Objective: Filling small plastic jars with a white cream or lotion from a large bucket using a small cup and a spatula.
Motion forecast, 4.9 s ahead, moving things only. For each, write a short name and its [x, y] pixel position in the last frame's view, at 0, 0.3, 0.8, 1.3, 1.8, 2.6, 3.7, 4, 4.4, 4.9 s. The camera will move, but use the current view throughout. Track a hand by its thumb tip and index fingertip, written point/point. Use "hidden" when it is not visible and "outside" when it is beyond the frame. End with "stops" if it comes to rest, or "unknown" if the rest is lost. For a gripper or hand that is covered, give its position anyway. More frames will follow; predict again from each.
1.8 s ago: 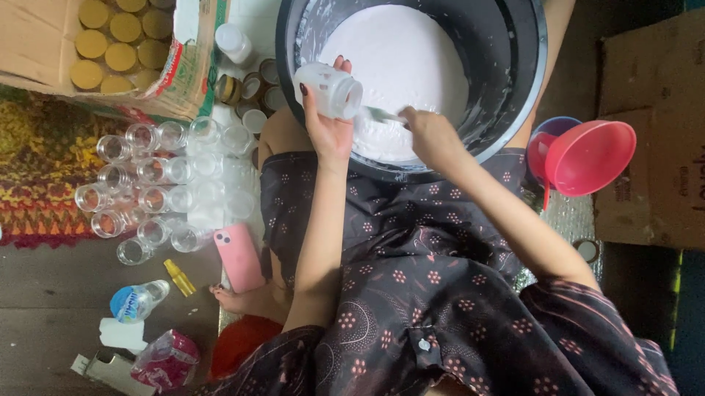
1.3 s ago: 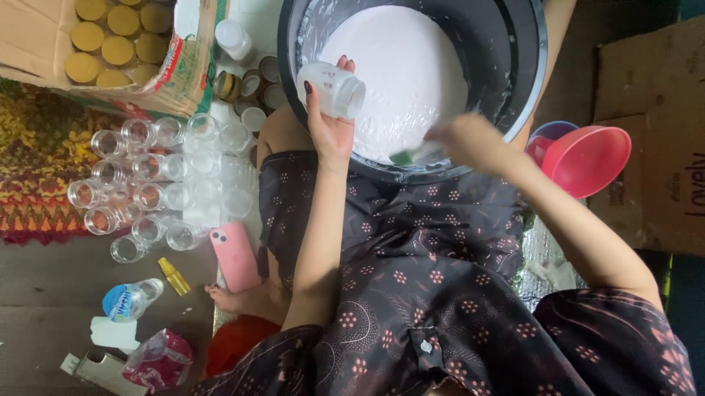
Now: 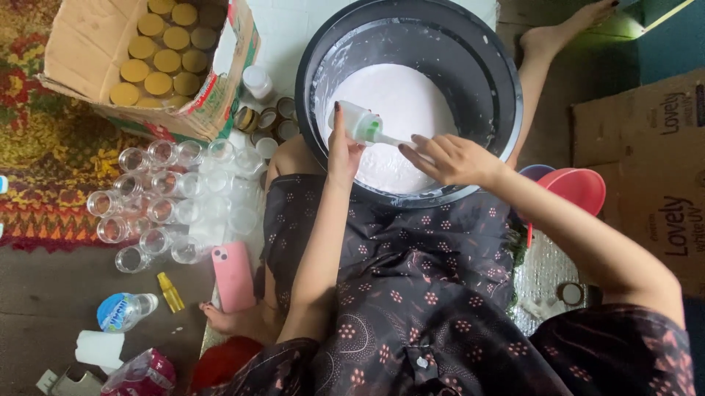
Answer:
small clear plastic jar: [355, 122] [355, 123] [353, 119] [342, 116] [342, 116] [354, 123] [351, 119] [358, 118] [372, 124] [367, 139]
small green-tipped spatula: [390, 140] [390, 124] [393, 145] [441, 157] [429, 162] [391, 123] [455, 173] [448, 157] [419, 151] [399, 166]
left hand: [336, 103]/[355, 108] [338, 103]/[352, 109] [342, 105]/[349, 100] [319, 104]/[333, 98] [320, 104]/[330, 99] [338, 107]/[348, 108] [324, 115]/[330, 96] [345, 112]/[337, 95] [354, 117]/[358, 103] [357, 132]/[355, 103]
right hand: [416, 142]/[402, 145] [429, 136]/[408, 120] [427, 160]/[408, 150] [464, 179]/[455, 159] [469, 180]/[449, 169] [429, 133]/[405, 125] [481, 199]/[464, 181] [487, 182]/[463, 173] [461, 173]/[433, 162] [432, 183]/[410, 168]

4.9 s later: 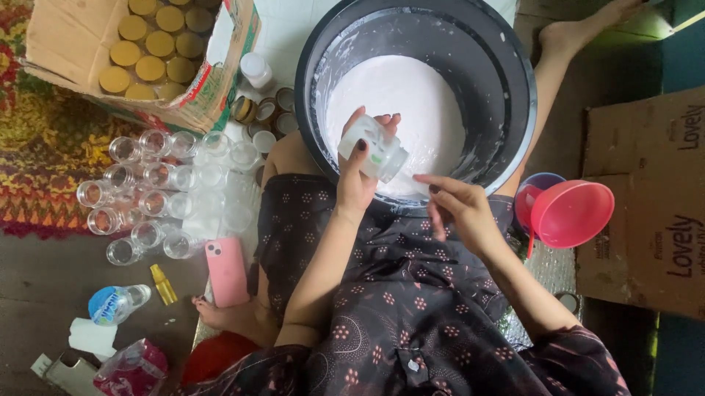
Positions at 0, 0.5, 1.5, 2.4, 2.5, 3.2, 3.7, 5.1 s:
small clear plastic jar: [373, 147] [385, 139] [367, 147] [371, 146] [376, 139] [383, 145] stops
small green-tipped spatula: [405, 175] [420, 158] [392, 180] [397, 174] [405, 161] [406, 171] [398, 172] [405, 161]
left hand: [363, 140]/[363, 109] [375, 127]/[376, 106] [356, 133]/[368, 124] [364, 131]/[364, 116] [366, 133]/[362, 110] [373, 138]/[373, 112] [372, 132]/[379, 111] [343, 126]/[372, 114]
right hand: [438, 195]/[417, 178] [449, 187]/[435, 159] [410, 196]/[400, 183] [416, 187]/[404, 172] [428, 178]/[417, 161] [432, 186]/[418, 171] [412, 188]/[406, 174] [421, 181]/[414, 166]

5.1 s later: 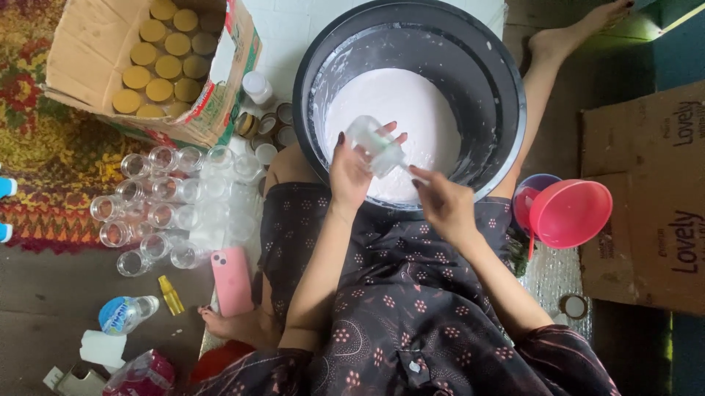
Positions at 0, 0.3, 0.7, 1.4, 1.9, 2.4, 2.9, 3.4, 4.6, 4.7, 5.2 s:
small clear plastic jar: [376, 146] [370, 150] [346, 137] [346, 146] [341, 145] [323, 142] [316, 147] [314, 148] [310, 141] [300, 144] [302, 142]
small green-tipped spatula: [401, 164] [391, 180] [421, 172] [484, 177] [496, 174] [490, 170] [413, 193] [361, 132] [494, 151] [487, 166] [429, 156]
left hand: [339, 132]/[366, 119] [349, 138]/[361, 124] [311, 122]/[329, 117] [321, 124]/[327, 126] [310, 124]/[325, 121] [295, 129]/[307, 120] [288, 136]/[297, 127] [286, 136]/[296, 130] [279, 129]/[293, 122] [268, 134]/[280, 126] [268, 133]/[281, 127]
right hand: [417, 183]/[409, 168] [405, 191]/[396, 179] [446, 192]/[435, 173] [510, 168]/[490, 169] [514, 165]/[516, 163] [501, 169]/[501, 171] [415, 193]/[417, 188] [370, 134]/[367, 137] [507, 154]/[502, 151] [502, 168]/[499, 165] [452, 183]/[438, 159]

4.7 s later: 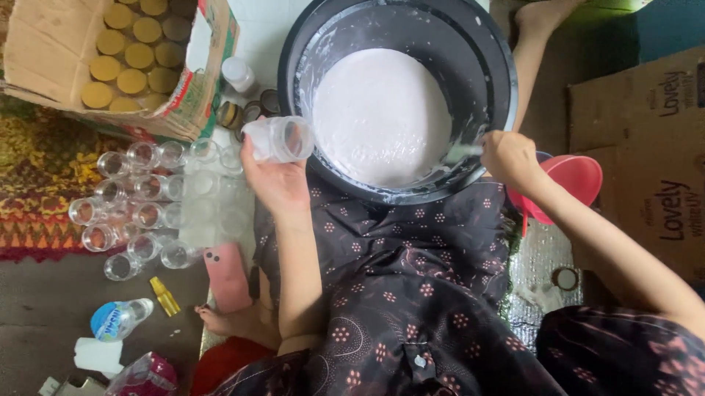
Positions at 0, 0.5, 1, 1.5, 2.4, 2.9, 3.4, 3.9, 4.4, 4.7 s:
small clear plastic jar: [279, 140] [281, 138] [299, 125] [322, 102] [349, 117] [348, 121] [320, 116] [349, 120] [327, 114] [329, 116]
small green-tipped spatula: [475, 150] [415, 145] [433, 175] [432, 172] [386, 115] [400, 152] [434, 175] [419, 126] [436, 174] [427, 148]
left hand: [244, 132]/[256, 123] [244, 131]/[257, 123] [264, 123]/[276, 111] [292, 100]/[300, 88] [335, 110]/[324, 89] [333, 118]/[320, 81] [290, 112]/[301, 99] [333, 115]/[319, 84] [294, 113]/[305, 93] [294, 112]/[311, 95]
right hand: [491, 152]/[488, 148] [440, 171]/[425, 147] [461, 204]/[445, 183] [455, 206]/[450, 191] [458, 131]/[426, 126] [437, 175]/[415, 162] [460, 193]/[445, 179] [471, 151]/[444, 141] [466, 187]/[453, 179] [483, 174]/[455, 169]

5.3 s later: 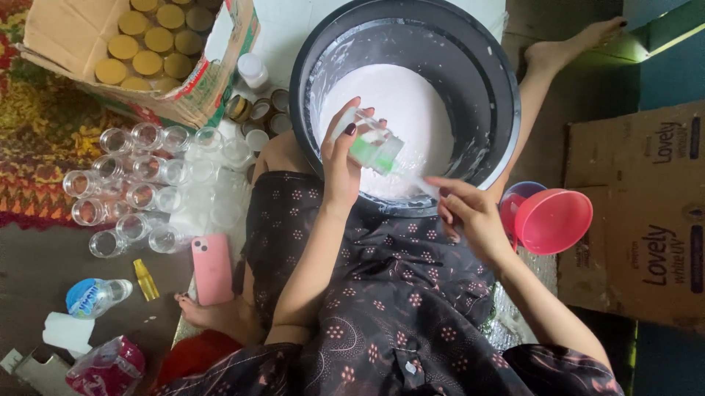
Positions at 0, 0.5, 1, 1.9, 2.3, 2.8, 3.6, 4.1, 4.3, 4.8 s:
small clear plastic jar: [368, 140] [347, 126] [372, 136] [344, 130] [374, 136] [374, 140] [363, 138] [360, 137] stops
small green-tipped spatula: [405, 175] [449, 168] [419, 166] [457, 179] [415, 170] [408, 153] [399, 153] [389, 156] [384, 159] [379, 168]
left hand: [354, 126]/[357, 98] [323, 114]/[328, 91] [361, 118]/[354, 96] [299, 120]/[319, 106] [322, 118]/[352, 99] [324, 124]/[349, 104] [316, 121]/[336, 104] [318, 129]/[345, 107] [315, 124]/[338, 101] [310, 125]/[333, 103]
right hand: [447, 200]/[428, 179] [477, 199]/[469, 181] [468, 185]/[443, 176] [481, 201]/[466, 184] [469, 200]/[437, 191] [445, 184]/[420, 168] [435, 184]/[416, 170] [424, 185]/[406, 173] [421, 181]/[397, 168] [419, 189]/[397, 178]

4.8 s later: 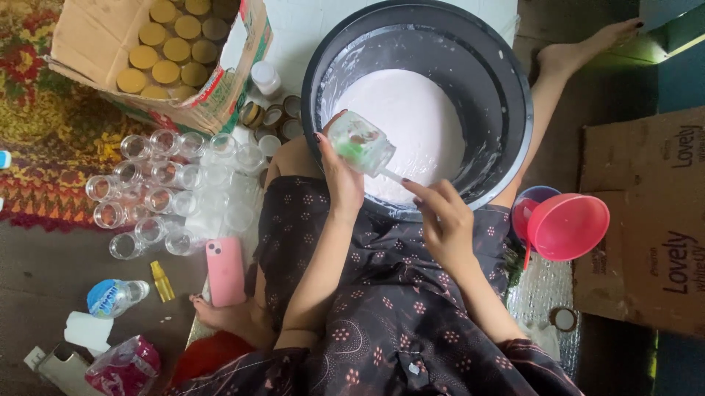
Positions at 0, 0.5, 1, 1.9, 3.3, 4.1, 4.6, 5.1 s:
small clear plastic jar: [361, 143] [370, 143] [372, 144] [366, 146] [365, 142] [370, 157] [384, 153] [375, 164]
small green-tipped spatula: [384, 172] [397, 160] [399, 162] [384, 172] [392, 168] [387, 179] [412, 167] [400, 198]
left hand: [316, 130]/[339, 108] [327, 124]/[349, 106] [326, 131]/[354, 109] [318, 131]/[347, 107] [326, 125]/[347, 108] [363, 147]/[360, 122] [361, 143]/[368, 110] [372, 167]/[366, 127]
right hand: [424, 193]/[402, 182] [432, 185]/[407, 170] [434, 193]/[411, 173] [426, 195]/[395, 183] [439, 195]/[412, 177] [419, 201]/[403, 183] [447, 196]/[428, 172] [431, 208]/[412, 193]

